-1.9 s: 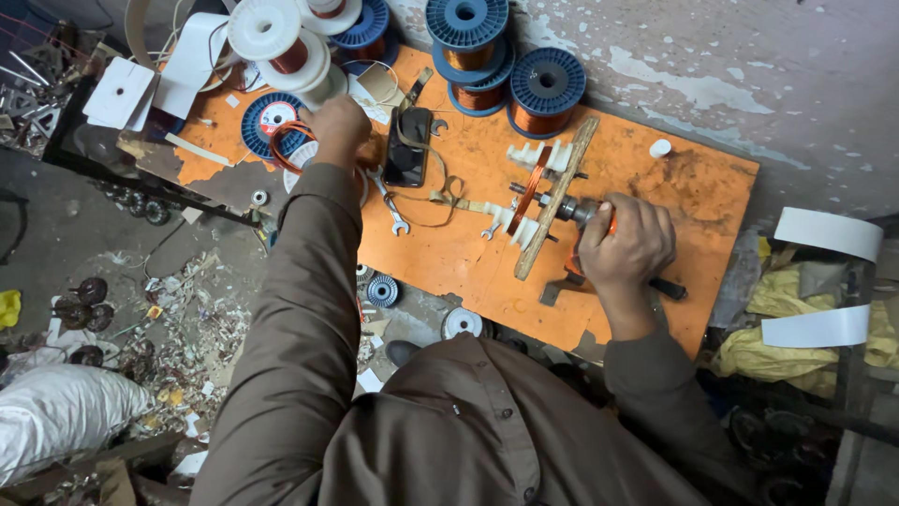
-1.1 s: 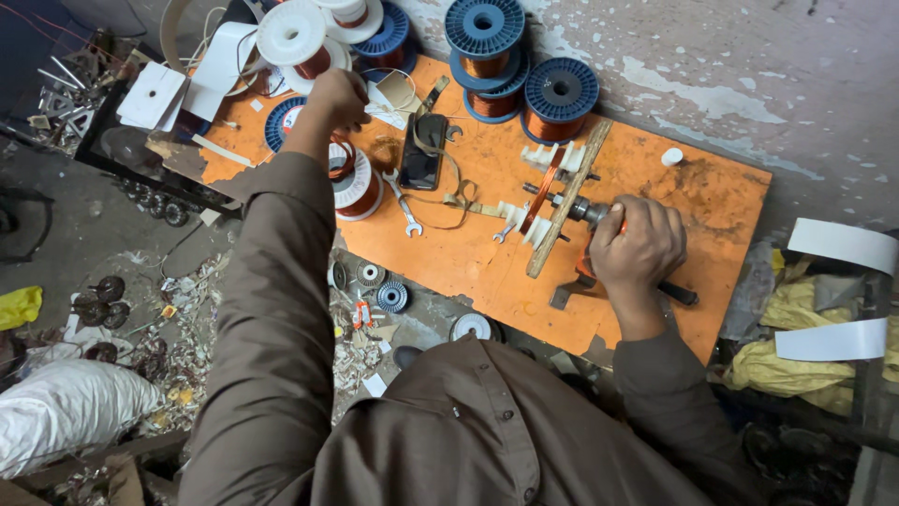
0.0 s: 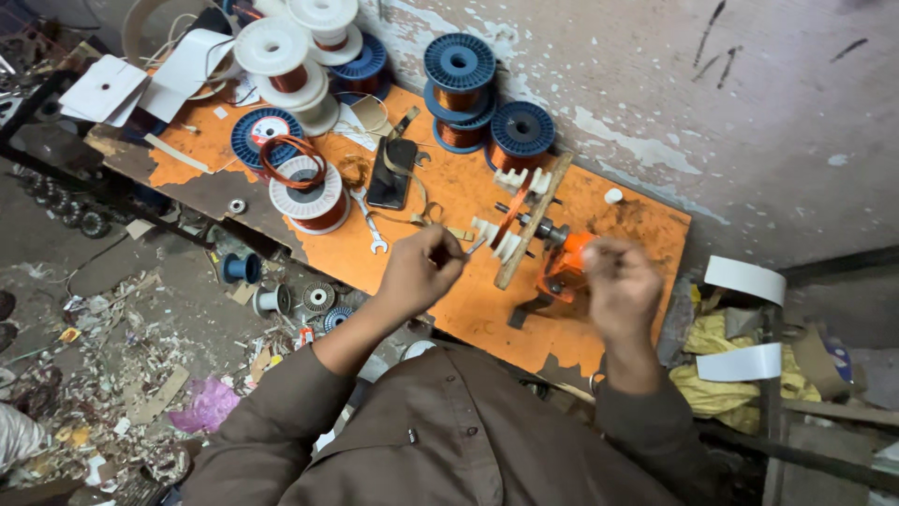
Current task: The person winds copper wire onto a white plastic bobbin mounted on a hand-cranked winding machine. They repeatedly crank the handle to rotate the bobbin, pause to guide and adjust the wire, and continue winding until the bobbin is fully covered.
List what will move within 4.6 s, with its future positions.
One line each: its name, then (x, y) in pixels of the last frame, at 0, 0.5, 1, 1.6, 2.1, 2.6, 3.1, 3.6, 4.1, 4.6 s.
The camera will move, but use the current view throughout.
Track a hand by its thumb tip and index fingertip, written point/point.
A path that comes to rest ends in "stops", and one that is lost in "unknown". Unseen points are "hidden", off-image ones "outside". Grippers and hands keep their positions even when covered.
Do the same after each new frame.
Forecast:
white stepped bobbin on wooden plate: (523, 215) (525, 218) (539, 224) (550, 228) (552, 219) (545, 227) (501, 198) (503, 212) (520, 219) (536, 235)
orange crank handle with black grip: (629, 309) (618, 306) (711, 297) (635, 301) (633, 304) (630, 313) (631, 288) (635, 300) (641, 303) (634, 308)
left hand: (463, 263)/(452, 261) (468, 300)/(475, 308) (472, 312)/(475, 319) (475, 315)/(477, 321) (473, 313)/(476, 320) (469, 313)/(473, 326) (447, 319)/(449, 334) (440, 341)/(444, 357) (440, 353)/(436, 368) (449, 356)/(444, 374)
right hand: (593, 254)/(595, 250) (616, 301)/(628, 304) (717, 271)/(730, 273) (604, 290)/(632, 276) (613, 293)/(640, 292) (622, 300)/(639, 298) (636, 278)/(646, 281) (637, 284)/(653, 282) (645, 288)/(654, 288) (625, 305)/(637, 300)

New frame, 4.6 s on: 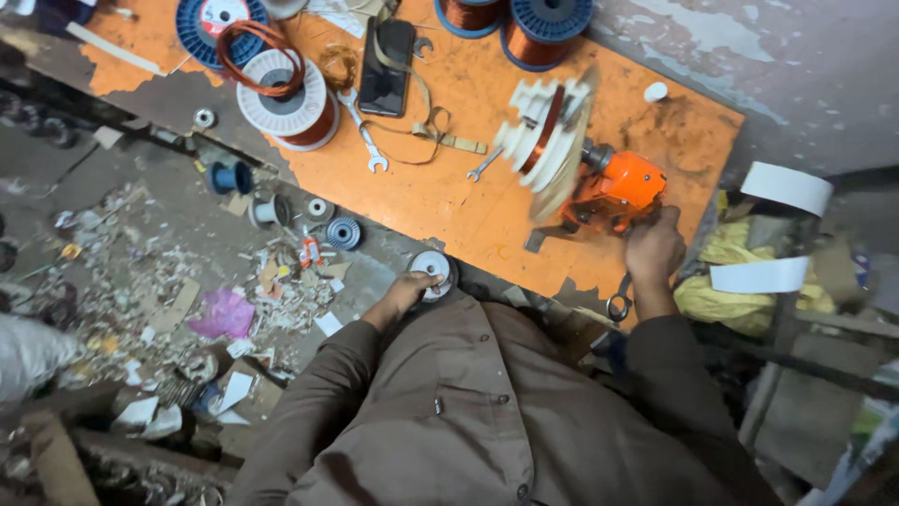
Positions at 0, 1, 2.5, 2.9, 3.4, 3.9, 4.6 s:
white stepped bobbin on wooden plate: (551, 138) (537, 105) (535, 149) (530, 139) (530, 133) (531, 127) (549, 119)
left hand: (447, 274)/(441, 291) (539, 110)/(522, 100) (525, 122)/(530, 105) (521, 108)/(515, 115) (530, 119)/(523, 115) (533, 120)/(531, 112) (539, 107)/(534, 97)
right hand: (641, 220)/(657, 214) (566, 63)/(561, 49) (556, 100)/(541, 90) (550, 109)/(537, 106) (539, 99)/(528, 100) (539, 88)/(534, 82) (567, 112)/(561, 108)

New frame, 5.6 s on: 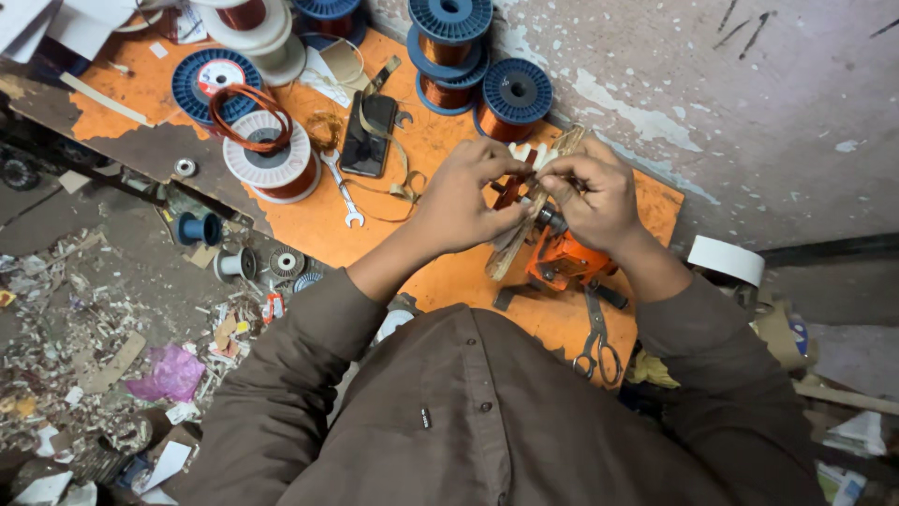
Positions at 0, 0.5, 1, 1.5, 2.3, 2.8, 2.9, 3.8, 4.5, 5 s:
white stepped bobbin on wooden plate: (525, 194) (525, 194) (520, 188) (525, 195) (536, 199) (536, 199) (536, 199) (519, 213) stops
left hand: (523, 203)/(522, 176) (502, 194)/(488, 190) (505, 227)/(499, 211) (500, 210)/(494, 191) (524, 211)/(522, 189) (535, 189)/(531, 192) (534, 190)/(530, 193) (509, 173)/(505, 166) (500, 178)/(491, 171) (520, 200)/(515, 203)
right hand: (542, 177)/(546, 172) (575, 149)/(582, 149) (517, 117)/(518, 102) (494, 120)/(478, 111) (519, 155)/(496, 154) (508, 152)/(492, 153) (508, 153)/(492, 153) (535, 186)/(533, 171) (540, 191)/(528, 182) (521, 184)/(515, 168)

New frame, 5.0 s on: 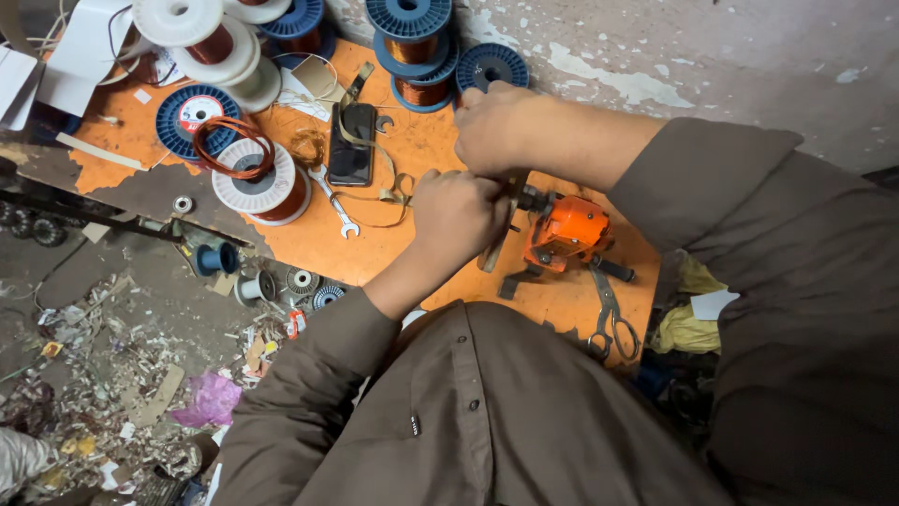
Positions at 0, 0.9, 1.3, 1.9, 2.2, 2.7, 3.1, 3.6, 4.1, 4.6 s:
white stepped bobbin on wooden plate: (503, 204) (492, 194) (489, 192) (503, 196) (507, 188) (497, 188) stops
left hand: (501, 195)/(497, 198) (477, 188)/(476, 181) (476, 190)/(476, 183) (495, 210)/(496, 186) (502, 204)/(500, 185) (495, 197)/(493, 178) (492, 193)/(498, 171) (485, 186)/(495, 159) (501, 203)/(494, 177) (491, 176)/(482, 159)
right hand: (501, 178)/(494, 163) (521, 191)/(500, 186) (534, 188)/(505, 192) (542, 173)/(533, 176) (557, 168)/(543, 169) (550, 173)/(535, 173) (555, 165)/(542, 166) (550, 164)/(541, 164) (540, 166)/(533, 169) (530, 167)/(525, 171)

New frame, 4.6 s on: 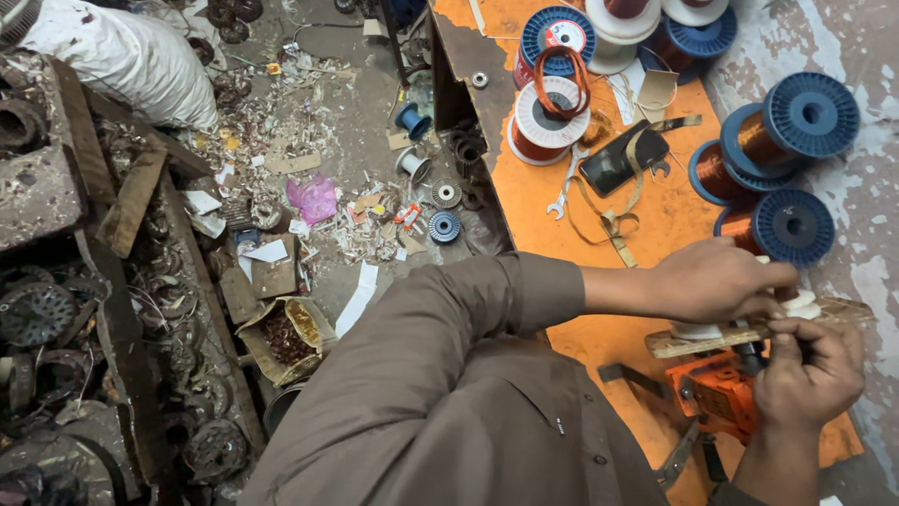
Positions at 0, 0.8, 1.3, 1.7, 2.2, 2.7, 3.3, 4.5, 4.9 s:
white stepped bobbin on wooden plate: (749, 316) (744, 314) (744, 308) (743, 307) (747, 308) (748, 305) (746, 307) (719, 307) (708, 304)
orange crank handle with black grip: (714, 461) (714, 461) (714, 461) (714, 461) (714, 461) (714, 461) (714, 461) (702, 454) (695, 451)
left hand: (770, 311)/(774, 292) (765, 308)/(768, 296) (742, 319)/(758, 304) (752, 329)/(760, 310) (744, 324)/(752, 302) (745, 322)/(765, 304) (753, 317)/(751, 291) (658, 334)/(669, 326) (587, 315)/(586, 321)
right hand: (779, 334)/(776, 333) (772, 327)/(769, 326) (771, 327)/(767, 326) (769, 325)/(765, 325) (772, 326)/(770, 329) (767, 321)/(765, 325) (775, 316)/(768, 322) (690, 453)/(695, 448) (674, 440)/(689, 444)

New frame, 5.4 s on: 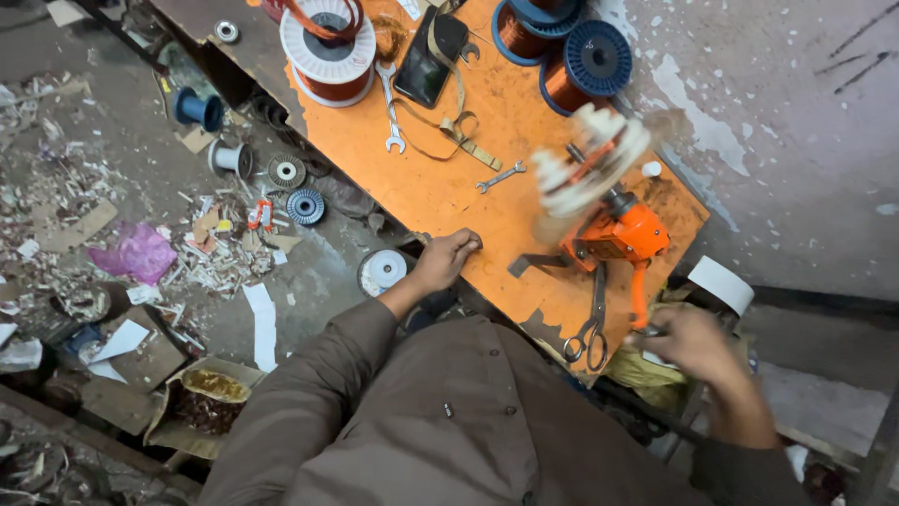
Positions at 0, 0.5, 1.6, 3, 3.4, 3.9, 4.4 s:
white stepped bobbin on wooden plate: (590, 166) (602, 158) (607, 154) (603, 153) (607, 151) (604, 151) (598, 156)
orange crank handle with black grip: (653, 332) (623, 278) (656, 269) (674, 323) (621, 287) (672, 250) (725, 231)
right hand: (636, 341)/(652, 332) (602, 264)/(618, 275) (626, 259)/(631, 252) (658, 330)/(654, 317) (600, 280)/(609, 272) (637, 238)/(650, 224) (691, 243)/(692, 227)

